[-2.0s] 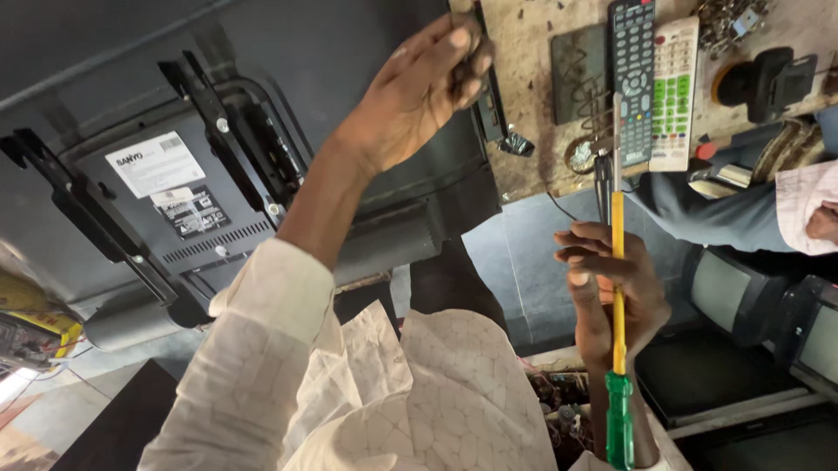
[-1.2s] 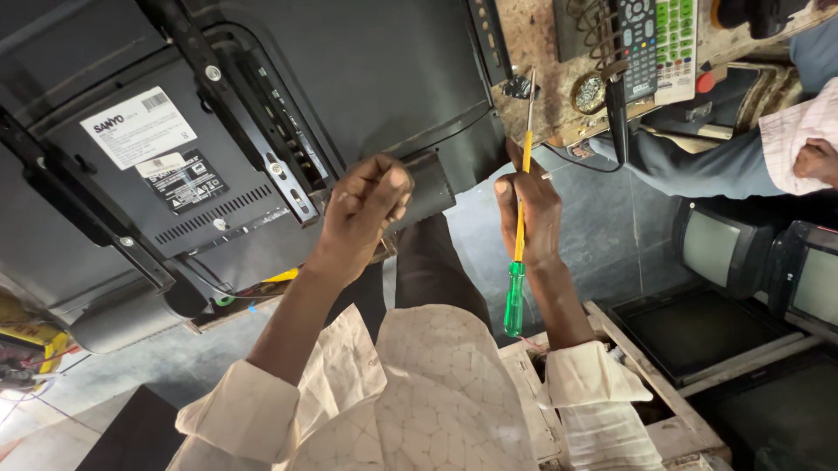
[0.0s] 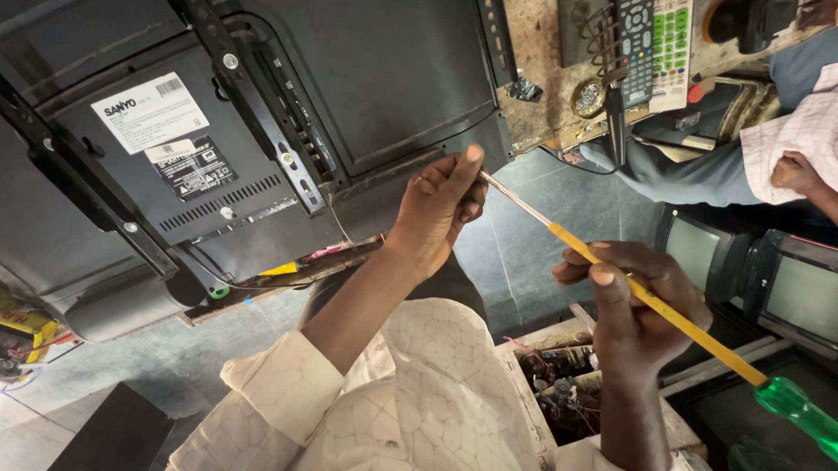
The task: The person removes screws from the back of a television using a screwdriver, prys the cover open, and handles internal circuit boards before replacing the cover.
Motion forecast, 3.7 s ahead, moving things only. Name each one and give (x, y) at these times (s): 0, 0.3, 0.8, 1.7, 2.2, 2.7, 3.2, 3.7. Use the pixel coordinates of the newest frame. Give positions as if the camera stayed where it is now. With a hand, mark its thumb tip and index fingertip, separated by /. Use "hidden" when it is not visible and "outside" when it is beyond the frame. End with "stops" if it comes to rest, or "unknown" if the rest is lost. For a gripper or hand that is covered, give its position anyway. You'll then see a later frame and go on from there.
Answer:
long screwdriver with yellow shaft and green handle: (668, 311) (666, 294) (685, 258) (651, 178) (642, 176) (638, 164) (638, 149) (639, 153)
left hand: (473, 152)/(474, 184) (473, 154)/(475, 183) (484, 176)/(473, 176) (476, 173)/(483, 144) (479, 175)/(484, 143) (475, 174)/(478, 161) stops
right hand: (601, 259)/(602, 247) (595, 258)/(607, 239) (608, 203)/(633, 203) (565, 148)/(585, 147) (557, 146)/(576, 144) (538, 133)/(559, 129) (533, 138)/(550, 117) (538, 136)/(554, 117)

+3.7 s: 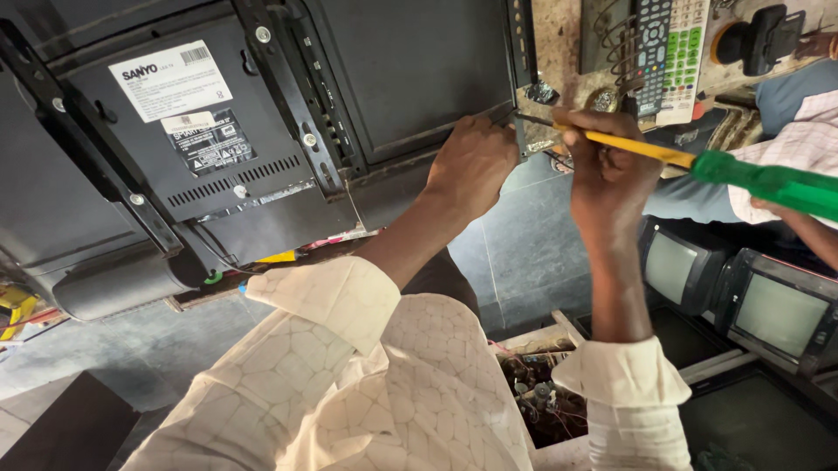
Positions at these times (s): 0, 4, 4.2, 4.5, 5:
long screwdriver with yellow shaft and green handle: (664, 154) hidden hidden (520, 396) (417, 464)
left hand: (487, 166)/(497, 155) (314, 316)/(322, 300) (284, 336)/(293, 322) (214, 466)/(229, 447) outside

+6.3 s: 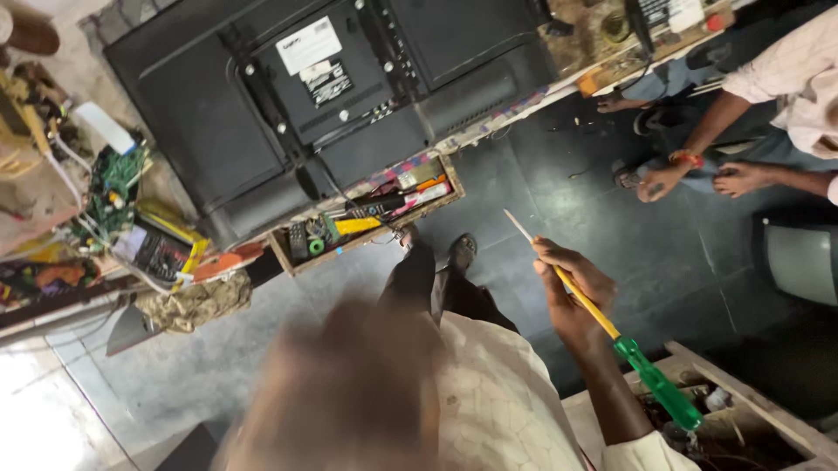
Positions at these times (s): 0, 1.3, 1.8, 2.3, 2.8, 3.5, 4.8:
long screwdriver with yellow shaft and green handle: (596, 314) (383, 150) (278, 163) (267, 160) (274, 156) (222, 155) (226, 148)
left hand: (404, 247)/(443, 212) (312, 180)/(322, 191) (267, 195)/(288, 193) (272, 200)/(298, 205) (250, 188)/(239, 181) (260, 170)/(252, 159) (266, 237)/(282, 231)
right hand: (540, 261)/(541, 251) (349, 171)/(355, 153) (254, 174)/(257, 164) (247, 172)/(248, 167) (247, 171)/(261, 167) (211, 178)/(210, 162) (220, 175)/(227, 165)

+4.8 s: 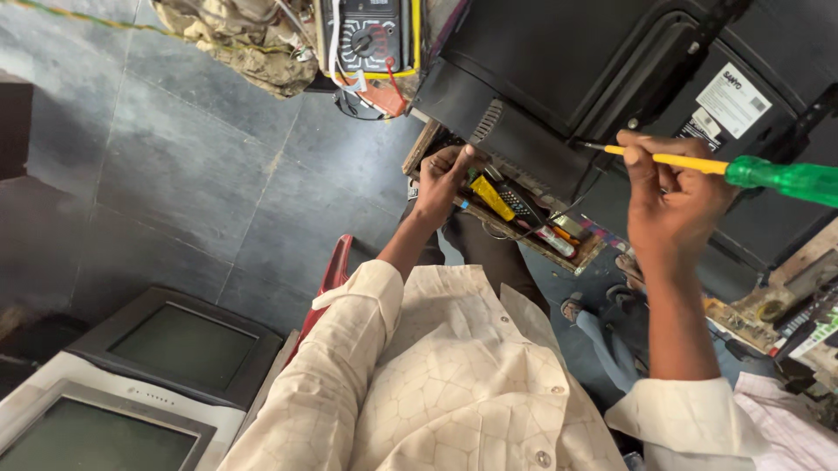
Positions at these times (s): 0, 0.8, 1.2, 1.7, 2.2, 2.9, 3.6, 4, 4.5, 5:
long screwdriver with yellow shaft and green handle: (694, 164) (706, 161) (708, 162) (761, 214) (609, 196) (543, 135) (536, 26) outside outside outside
left hand: (470, 149)/(479, 156) (411, 94)/(408, 110) (408, 94)/(407, 104) (432, 171)/(453, 159) (431, 176)/(443, 166) (416, 150)/(432, 149) (403, 97)/(425, 122) (416, 83)/(425, 113) (418, 85)/(426, 112) (416, 86)/(427, 103)
right hand: (631, 151)/(645, 152) (639, 145)/(650, 145) (634, 147)/(640, 152) (676, 198)/(689, 185) (535, 190)/(552, 172) (489, 132)/(509, 126) (477, 35)/(500, 24) outside (419, 4)/outside (393, 10)/outside

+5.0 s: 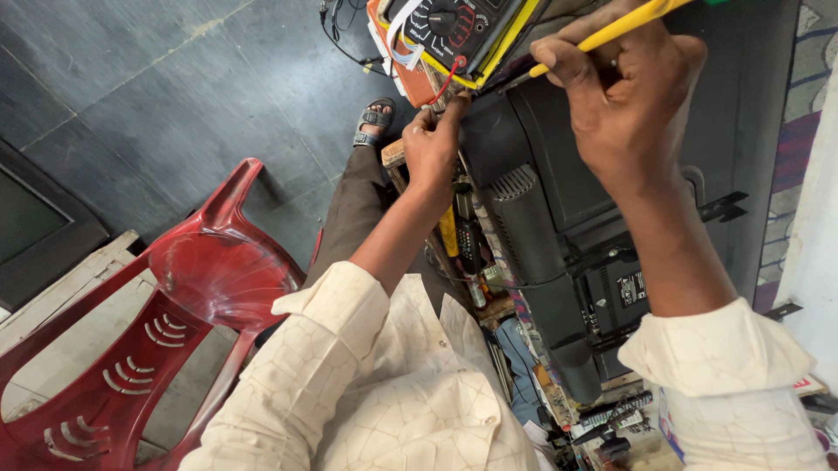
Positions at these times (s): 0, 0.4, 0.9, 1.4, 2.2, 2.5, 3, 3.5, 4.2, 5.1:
long screwdriver with yellow shaft and green handle: (635, 20) (637, 11) (638, 40) (641, 56) (633, 64) (626, 69) (640, 113) (681, 202) (669, 173) (595, 106)
left hand: (460, 98)/(457, 120) (460, 99)/(460, 115) (461, 97)/(460, 113) (461, 98)/(457, 120) (461, 96)/(459, 118) (460, 98)/(460, 117) (425, 139)/(436, 130) (411, 132)/(449, 132) (432, 151)/(463, 138) (446, 102)/(450, 125)
right hand: (543, 47)/(567, 47) (532, 46)/(573, 42) (522, 63)/(567, 67) (520, 74)/(546, 61) (533, 73)/(550, 71) (530, 80)/(535, 79) (539, 93)/(551, 89) (554, 173)/(569, 167) (560, 160)/(576, 152) (487, 105)/(502, 103)

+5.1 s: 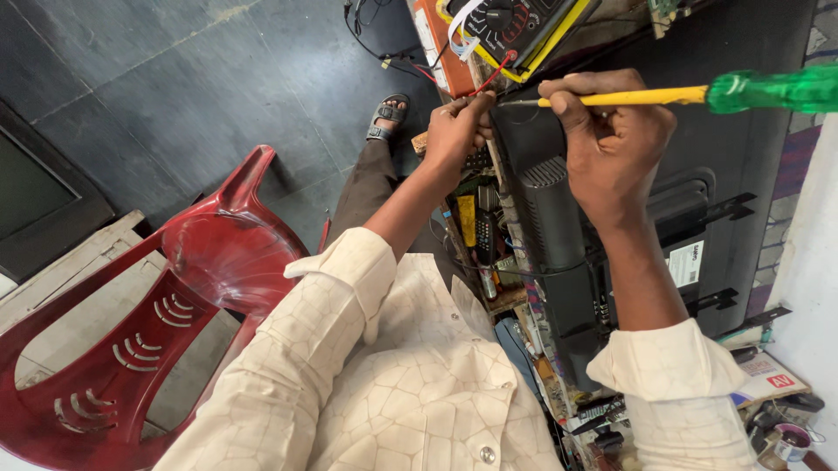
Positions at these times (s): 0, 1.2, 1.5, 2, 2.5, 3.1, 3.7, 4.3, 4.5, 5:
long screwdriver with yellow shaft and green handle: (655, 97) (609, 93) (616, 115) (602, 94) (610, 114) (770, 210) (768, 329) (765, 327) (766, 299) (735, 224)
left hand: (488, 95)/(487, 117) (490, 96)/(487, 110) (491, 94)/(486, 109) (490, 93)/(485, 110) (490, 93)/(486, 108) (458, 150)/(474, 139) (553, 200)/(555, 205) (575, 190)/(584, 202) (577, 171)/(577, 187) (564, 214)/(574, 145)
right hand: (554, 92)/(567, 91) (531, 95)/(549, 91) (526, 111)/(543, 88) (525, 112)/(530, 94) (523, 108)/(528, 97) (666, 155)/(683, 155) (698, 273)/(704, 272) (703, 274)/(710, 274) (702, 243)/(716, 244) (648, 179)/(659, 176)

